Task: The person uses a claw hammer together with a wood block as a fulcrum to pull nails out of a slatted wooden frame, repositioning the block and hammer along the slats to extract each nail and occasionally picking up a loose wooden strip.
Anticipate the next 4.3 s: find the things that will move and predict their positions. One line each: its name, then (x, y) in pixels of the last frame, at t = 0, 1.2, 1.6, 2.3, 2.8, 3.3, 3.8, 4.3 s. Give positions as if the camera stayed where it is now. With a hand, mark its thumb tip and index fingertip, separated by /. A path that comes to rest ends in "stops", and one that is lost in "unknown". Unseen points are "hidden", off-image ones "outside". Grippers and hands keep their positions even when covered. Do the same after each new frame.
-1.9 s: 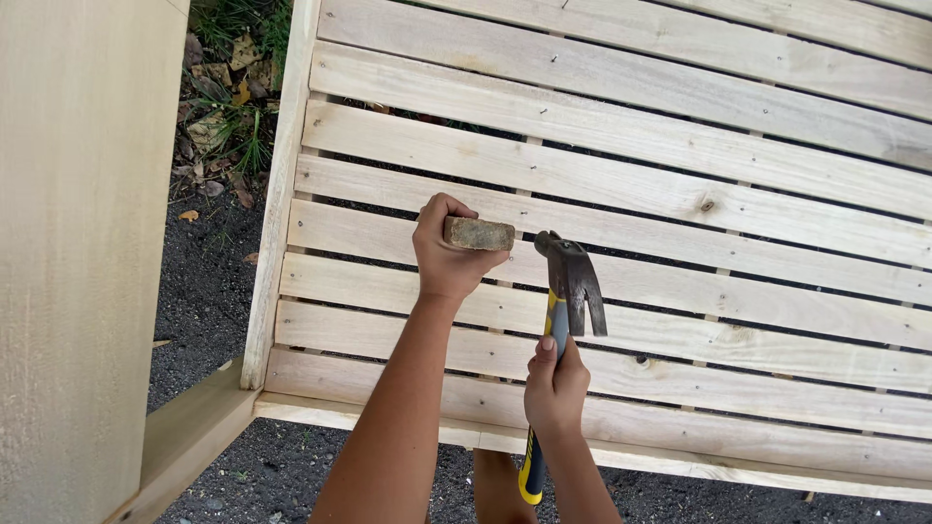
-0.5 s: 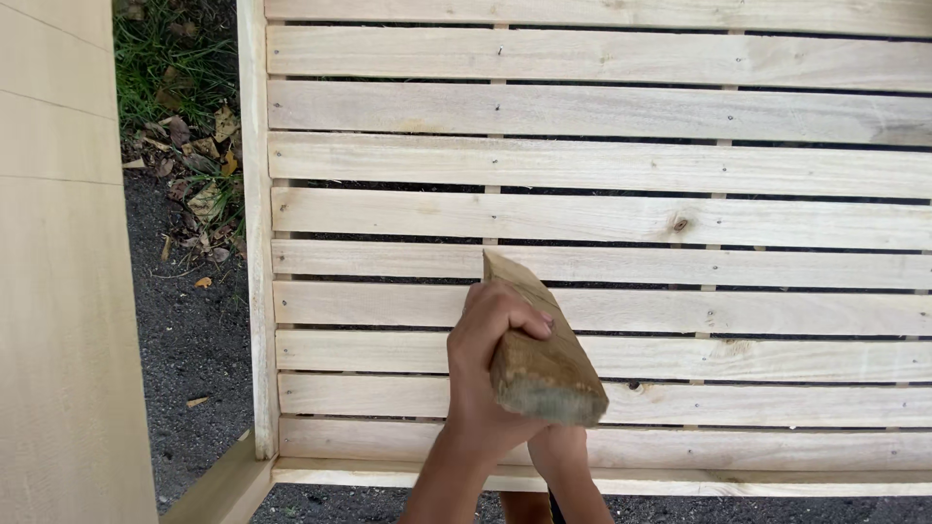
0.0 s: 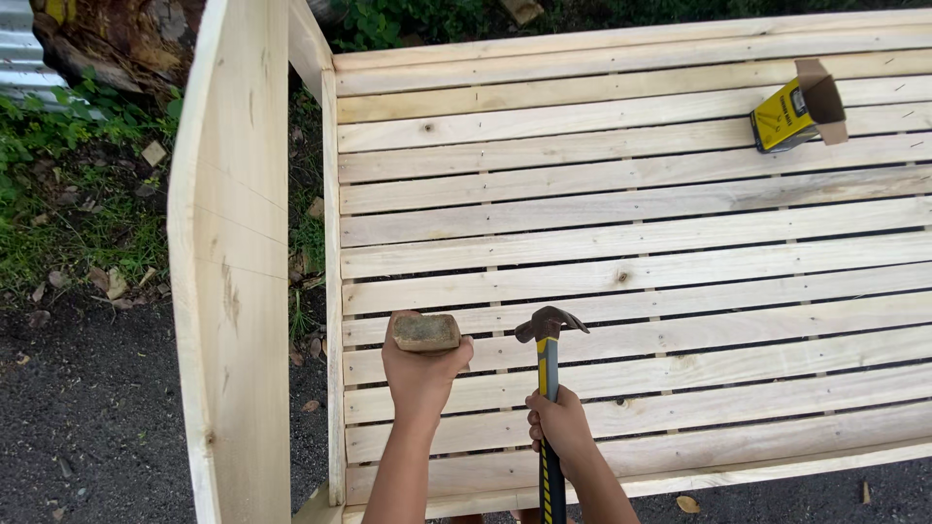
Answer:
claw hammer with yellow and gray handle: (548, 386) (451, 372) (631, 357) outside outside (784, 443) (625, 378) (474, 360)
tapered wooden block: (427, 333) (185, 497) (192, 413) (271, 325) (313, 350) (380, 316) (429, 297) (442, 303)
left hand: (469, 339)/(433, 326) (131, 460)/(4, 505) (280, 372)/(54, 369) (329, 333)/(253, 300) (342, 345)/(286, 328) (406, 303)/(357, 294) (455, 280)/(418, 271) (471, 292)/(440, 282)
right hand: (526, 391)/(531, 396) (410, 395)/(412, 384) (578, 342)/(588, 354) (757, 495)/(760, 518) (795, 480)/(797, 499) (764, 432)/(753, 438) (600, 406)/(603, 405) (479, 382)/(494, 387)

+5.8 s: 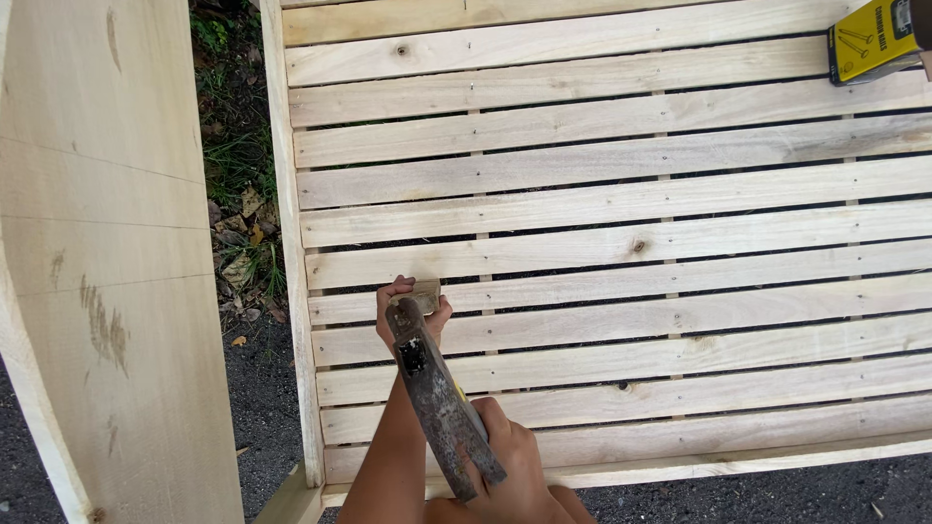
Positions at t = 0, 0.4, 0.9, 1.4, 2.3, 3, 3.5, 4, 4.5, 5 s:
claw hammer with yellow and gray handle: (449, 400) (482, 384) (553, 372) (535, 375) (537, 367) (516, 355) (514, 348) (517, 344) (376, 311) (361, 302)
tapered wooden block: (422, 297) (410, 299) (416, 297) (420, 291) (429, 287) (418, 279) (385, 286) (329, 342) (301, 402) (305, 390)
left hand: (445, 286)/(409, 278) (445, 281)/(411, 276) (450, 288)/(412, 278) (451, 286)/(416, 278) (456, 287)/(419, 279) (447, 279)/(418, 272) (420, 273)/(387, 267) (365, 333)/(326, 328) (335, 387)/(293, 395) (337, 375)/(299, 379)
right hand: (448, 426)/(462, 413) (471, 406)/(483, 414) (536, 380)/(537, 396) (521, 370)/(509, 386) (529, 357)/(515, 370) (505, 331)/(502, 362) (507, 339)/(512, 357) (507, 334)/(512, 358) (378, 320)/(405, 332) (350, 310)/(377, 318)

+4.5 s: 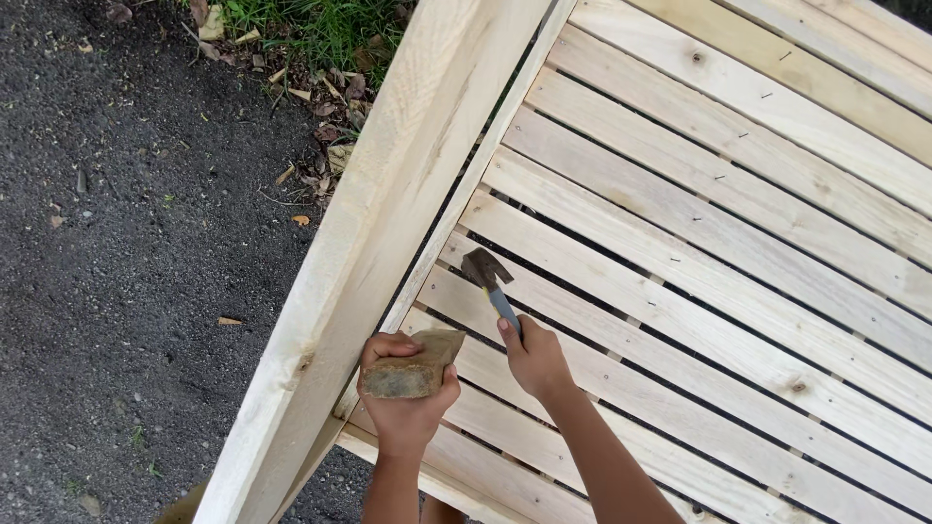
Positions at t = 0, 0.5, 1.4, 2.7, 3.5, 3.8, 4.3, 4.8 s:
claw hammer with yellow and gray handle: (502, 309) (498, 292) (662, 435) (631, 456) (663, 439) (617, 410) (633, 425) (615, 379)
tapered wooden block: (414, 365) (428, 357) (482, 391) (613, 299) (621, 305) (617, 302) (626, 306) (632, 308)
left hand: (453, 371)/(412, 353) (471, 363)/(429, 342) (519, 404)/(487, 378) (635, 316)/(616, 290) (648, 324)/(630, 296) (645, 324)/(624, 296) (654, 329)/(631, 300) (652, 327)/(629, 296)
right hand: (503, 320)/(515, 346) (486, 294)/(499, 316) (654, 433)/(632, 449) (630, 447)/(602, 473) (687, 456)/(656, 449) (621, 443)/(611, 447) (646, 451)/(630, 443) (605, 416)/(598, 444)

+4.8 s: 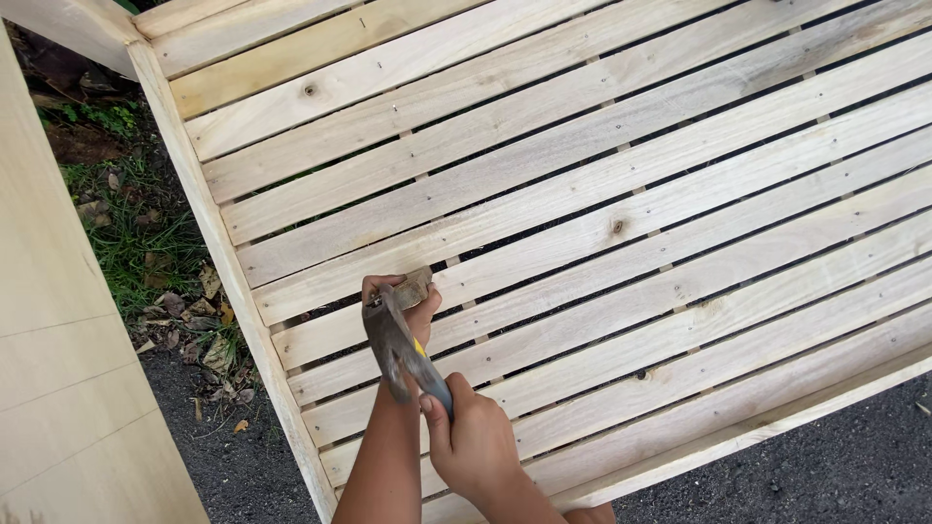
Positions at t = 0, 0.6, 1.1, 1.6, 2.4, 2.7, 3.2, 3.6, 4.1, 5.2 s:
claw hammer with yellow and gray handle: (419, 367) (405, 413) (416, 412) (430, 378) (498, 317) (526, 319) (500, 322) (527, 325) (507, 340) (523, 313)
tapered wooden block: (409, 290) (401, 293) (400, 293) (404, 291) (409, 264) (412, 260) (408, 259) (404, 277) (402, 278) (360, 281)
left hand: (436, 287)/(401, 283) (435, 284)/(399, 281) (435, 285)/(399, 283) (432, 279)/(397, 280) (438, 255)/(406, 256) (441, 255)/(406, 254) (436, 252)/(405, 251) (438, 263)/(403, 265) (435, 264)/(396, 266) (384, 259)/(338, 268)
right hand: (427, 405)/(449, 421) (419, 424)/(433, 421) (422, 429)/(437, 415) (444, 405)/(462, 412) (487, 302)/(495, 325) (514, 316)/(510, 334) (494, 317)/(502, 347) (534, 309)/(520, 344) (503, 344)/(516, 361) (518, 305)/(514, 335)

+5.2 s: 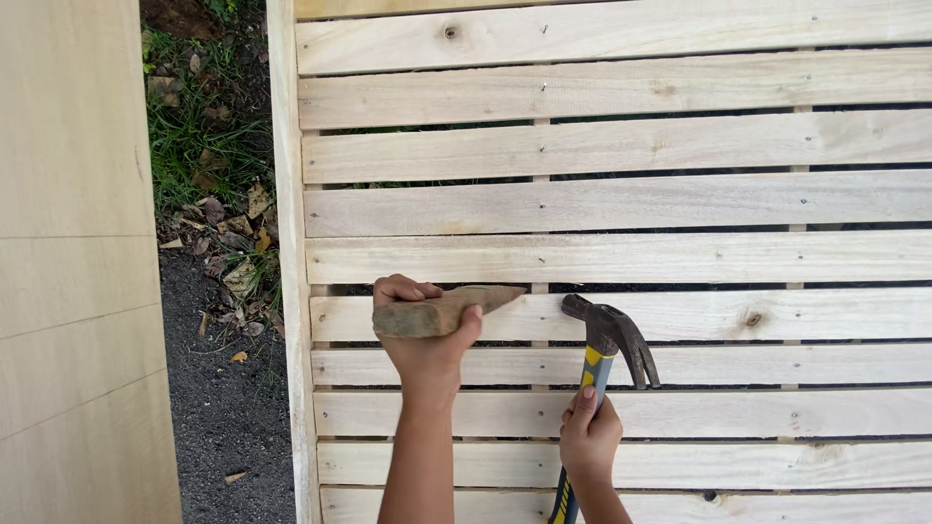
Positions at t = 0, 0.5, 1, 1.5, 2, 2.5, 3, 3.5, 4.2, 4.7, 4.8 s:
claw hammer with yellow and gray handle: (593, 386) (576, 393) (577, 396) (691, 371) (657, 390) (667, 348) (668, 343) (690, 336) outside outside outside
tapered wooden block: (441, 310) (412, 212) (404, 219) (537, 215) (532, 218) (542, 237) (539, 221) stops
left hand: (480, 294)/(419, 283) (439, 211)/(377, 191) (441, 215)/(379, 199) (582, 218)/(522, 201) (593, 225)/(531, 206) (581, 246)/(531, 231) (535, 246)/(517, 206) (533, 250)/(520, 217) (530, 256)/(518, 225) (529, 249)/(520, 218) (530, 246)/(521, 214)
right hand: (591, 376)/(572, 406) (567, 377)/(558, 404) (569, 375)/(559, 400) (677, 425)/(642, 441) (676, 390)/(637, 420) (677, 382)/(643, 418) (683, 358)/(640, 402) (708, 338)/(654, 383) outside/(846, 473) outside outside/(820, 520)

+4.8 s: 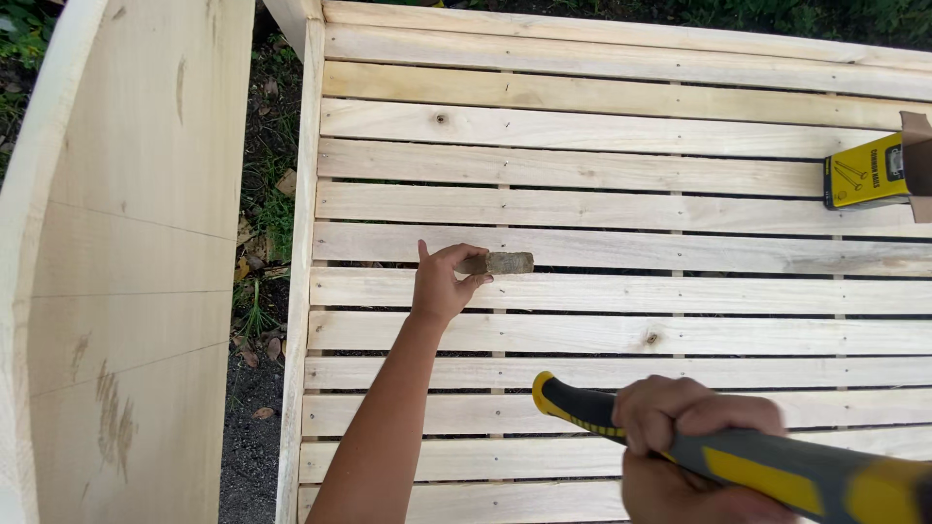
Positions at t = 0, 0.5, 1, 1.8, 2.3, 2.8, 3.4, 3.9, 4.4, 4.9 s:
claw hammer with yellow and gray handle: (757, 466) (744, 418) (679, 326) (550, 373) (519, 378) (537, 349) (520, 380) (518, 389) (520, 385) (543, 384)
tapered wooden block: (499, 263) (497, 255) (483, 266) (481, 266) (481, 270) stops
left hand: (491, 279)/(486, 256) (487, 273)/(483, 250) (477, 281)/(474, 256) stops
right hand: (693, 431)/(639, 395) (789, 392)/(688, 373) (702, 350)/(638, 353) (548, 369)/(533, 391) (518, 372)/(504, 392) (528, 355)/(515, 375) (517, 372)/(511, 401) (513, 365)/(504, 395) (519, 366)/(508, 397) (539, 358)/(527, 389)

